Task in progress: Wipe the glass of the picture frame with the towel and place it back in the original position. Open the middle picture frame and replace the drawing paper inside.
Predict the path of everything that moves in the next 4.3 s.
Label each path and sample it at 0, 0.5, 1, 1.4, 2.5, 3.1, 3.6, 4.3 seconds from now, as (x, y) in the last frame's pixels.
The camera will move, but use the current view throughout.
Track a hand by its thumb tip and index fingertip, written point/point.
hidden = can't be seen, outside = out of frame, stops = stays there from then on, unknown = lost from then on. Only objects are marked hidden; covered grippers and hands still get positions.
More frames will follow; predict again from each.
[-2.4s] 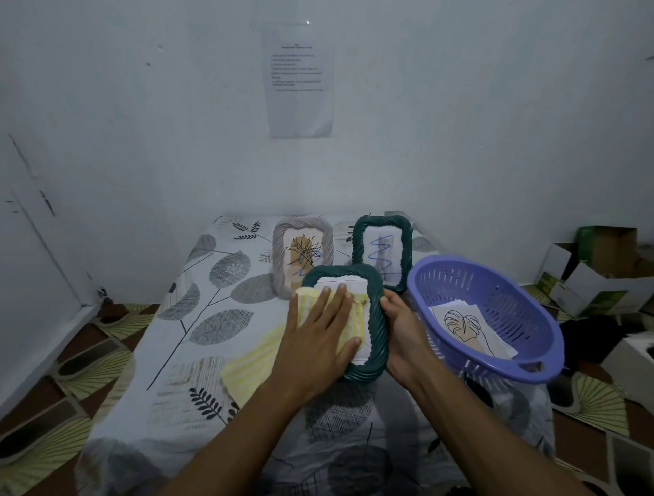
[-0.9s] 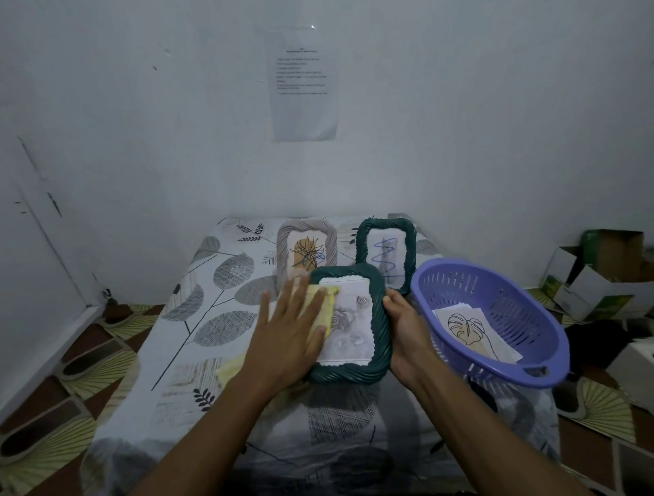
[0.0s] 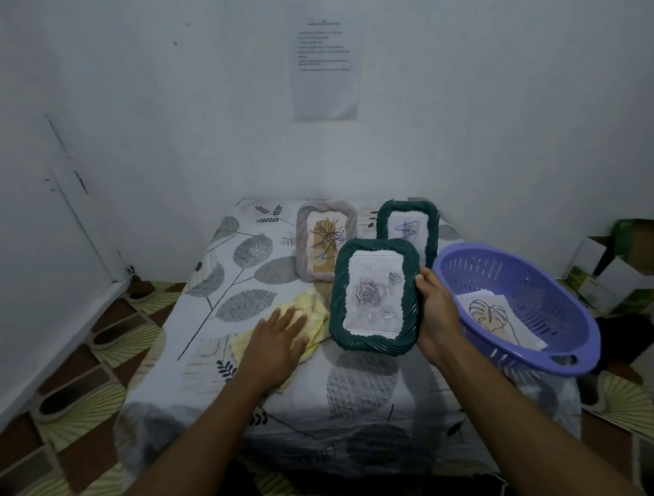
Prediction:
green picture frame with rose drawing: (375, 297) (350, 295) (291, 270) (253, 237) (252, 244) stops
yellow striped towel: (288, 332) (238, 321) (241, 353) (241, 353) (242, 342) (229, 346) (219, 336) (219, 336)
left hand: (308, 335)/(302, 315) (254, 329)/(249, 309) (251, 245)/(272, 248) (218, 220)/(233, 221) (259, 315)/(259, 292) (248, 320)/(240, 295) (313, 317)/(302, 292) (315, 218)/(308, 199)
right hand: (414, 277)/(402, 265) (388, 277)/(376, 263) (327, 252)/(316, 241) (282, 225)/(271, 215) (310, 300)/(307, 286) (363, 326)/(365, 308) stops

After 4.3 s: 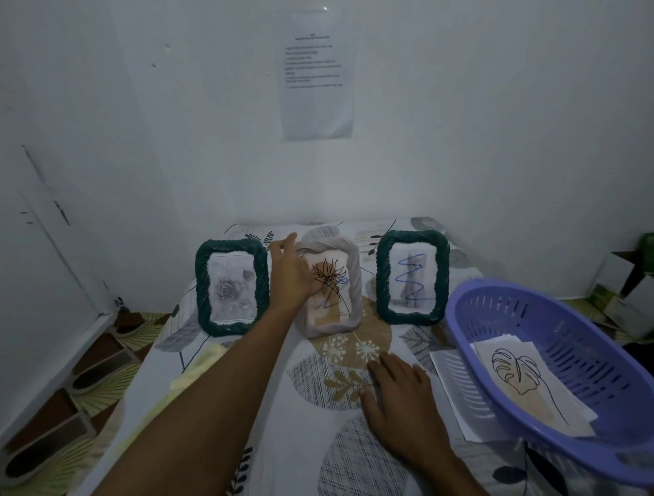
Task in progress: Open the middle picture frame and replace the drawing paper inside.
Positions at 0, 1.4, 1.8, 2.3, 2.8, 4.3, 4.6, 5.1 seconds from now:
grey picture frame: (329, 285) (328, 366) (334, 395) (337, 403) (348, 401) (372, 404) (376, 401) (381, 402)
brown cardboard frame backing: hidden (328, 368) (334, 398) (337, 408) (346, 404) (373, 410) (377, 409) (384, 403)
left hand: (302, 256)/(294, 234) (325, 359)/(286, 313) (303, 337)/(299, 332) (293, 339)/(298, 361) (306, 357)/(304, 339) (337, 424)/(332, 377) (391, 404)/(354, 383) (402, 402)/(357, 378)
right hand: (361, 387)/(367, 358) (372, 358)/(369, 352) (364, 329)/(368, 323) (375, 336)/(366, 351) (384, 348)/(375, 345) (426, 432)/(409, 406) (430, 398)/(412, 385) (416, 387)/(404, 380)

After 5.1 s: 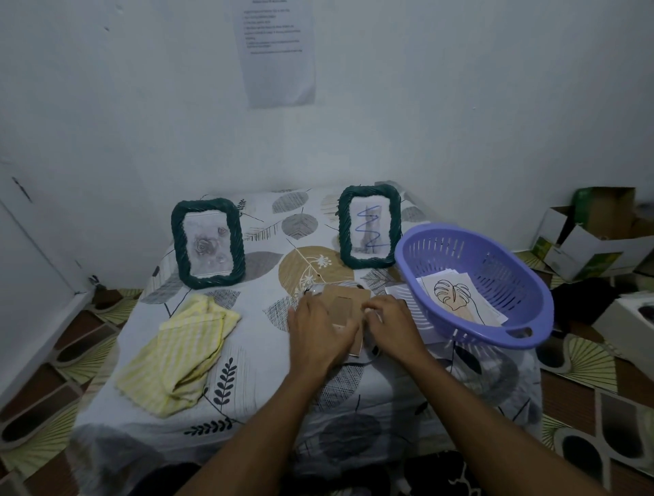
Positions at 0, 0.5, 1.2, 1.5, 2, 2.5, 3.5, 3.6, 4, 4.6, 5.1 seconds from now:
brown cardboard frame backing: (342, 318) (339, 315) (307, 312) (254, 324) (251, 333) stops
paper with spiky plant drawing on orange: hidden hidden (347, 337) (325, 321) (325, 320) (329, 321) (338, 311) (342, 305) (393, 303) (423, 319) (423, 323)
left hand: (356, 314)/(322, 306) (350, 321)/(320, 314) (279, 301)/(277, 290) (224, 316)/(227, 303) (223, 320)/(227, 317) (275, 321)/(269, 310) (315, 306)/(313, 305) (319, 300)/(315, 294) (374, 301)/(368, 292) (391, 306)/(397, 305) (392, 304)/(390, 297)
right hand: (371, 310)/(362, 307) (375, 310)/(363, 302) (334, 302)/(329, 292) (316, 307)/(312, 296) (329, 311)/(327, 298) (338, 319)/(338, 311) (356, 303)/(350, 289) (367, 290)/(361, 278) (423, 277)/(422, 272) (413, 281)/(414, 273) (411, 283)/(413, 271)

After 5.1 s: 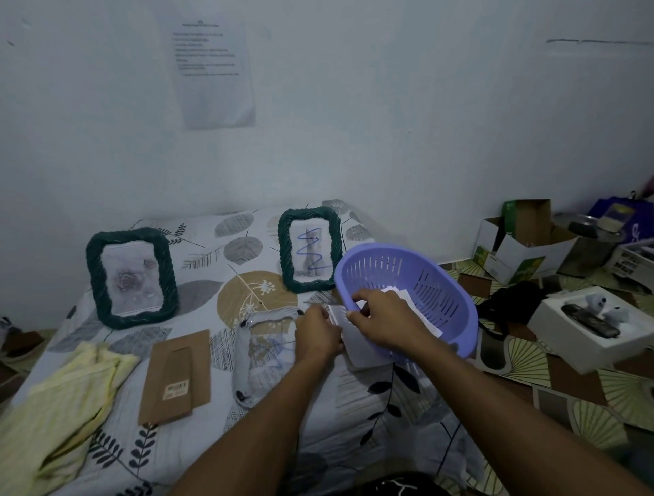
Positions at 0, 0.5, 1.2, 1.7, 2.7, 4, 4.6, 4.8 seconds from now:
paper with monstera leaf drawing: (407, 306) (379, 310) (385, 312) (311, 282) (260, 358) (246, 360) (235, 362) (229, 365)
left hand: (333, 329)/(330, 322) (352, 290)/(339, 275) (352, 289)/(337, 273) (287, 279)/(287, 274) (246, 355)/(242, 340) (248, 353)/(241, 335) (193, 359)/(161, 351) (182, 364)/(167, 358)
right hand: (346, 308)/(350, 294) (373, 316)/(385, 317) (380, 310)/(390, 314) (326, 275)/(331, 263) (281, 351)/(281, 335) (283, 349)/(285, 330) stops

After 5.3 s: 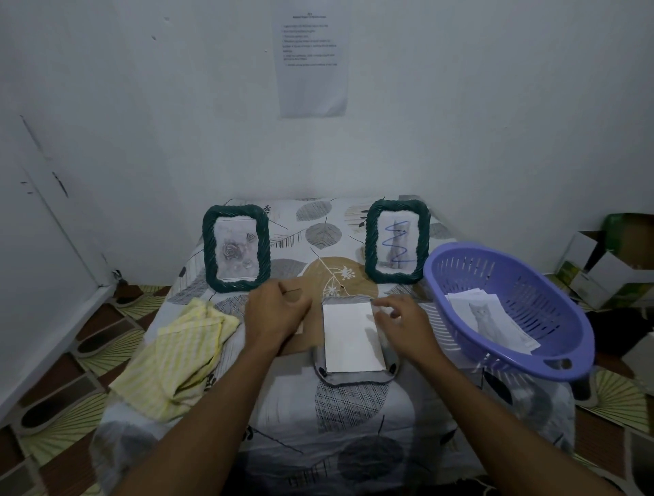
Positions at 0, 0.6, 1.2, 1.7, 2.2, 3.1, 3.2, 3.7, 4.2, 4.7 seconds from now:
brown cardboard frame backing: (294, 316) (356, 318) (355, 334) (353, 336) stops
left hand: (306, 294)/(291, 297) (333, 308)/(330, 296) (334, 320)/(329, 306) (334, 320)/(330, 313) (332, 322)/(329, 318) (332, 325)/(327, 303) stops
right hand: (376, 310)/(373, 301) (379, 312)/(379, 299) (378, 326)/(374, 309) (376, 327)/(372, 309) (372, 330)/(371, 316) (365, 320)/(374, 297) (365, 320)/(374, 298) (364, 321)/(372, 299) (365, 318)/(368, 300) (365, 320)/(372, 295)

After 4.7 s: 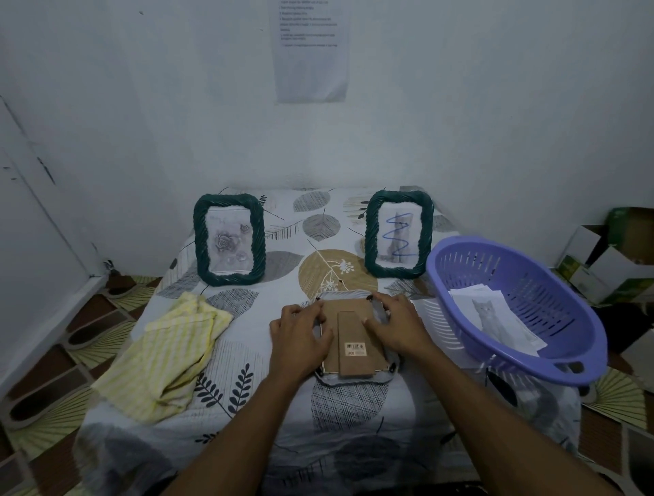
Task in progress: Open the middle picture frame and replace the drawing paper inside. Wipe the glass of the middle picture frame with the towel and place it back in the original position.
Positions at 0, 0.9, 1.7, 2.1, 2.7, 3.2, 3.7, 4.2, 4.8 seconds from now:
yellow striped towel: (165, 356) (165, 356) (165, 356) (165, 356) (165, 356) (165, 356) (149, 357) (160, 342) (253, 340)
grey picture frame: (353, 337) (352, 340) (354, 339) (354, 339) (344, 300) (338, 307) (328, 318) (321, 320) (352, 317)
brown cardboard frame backing: (353, 336) (352, 340) (354, 339) (354, 338) (337, 297) hidden hidden hidden hidden
paper with monstera leaf drawing: hidden hidden hidden hidden hidden (340, 302) (329, 314) (321, 315) (355, 314)
left hand: (328, 321)/(323, 298) (334, 371)/(320, 371) (334, 371)/(327, 371) (336, 343)/(330, 336) (369, 295)/(341, 279) (317, 296)/(334, 285) (216, 312)/(202, 303) (248, 265)/(252, 266) (337, 331)/(344, 294)
right hand: (365, 316)/(372, 290) (382, 374)/(383, 364) (379, 380)/(382, 376) (389, 350)/(387, 338) (410, 267)/(377, 271) (369, 301)/(363, 290) (357, 304)/(351, 298) (348, 301)/(342, 297) (376, 295)/(367, 294)

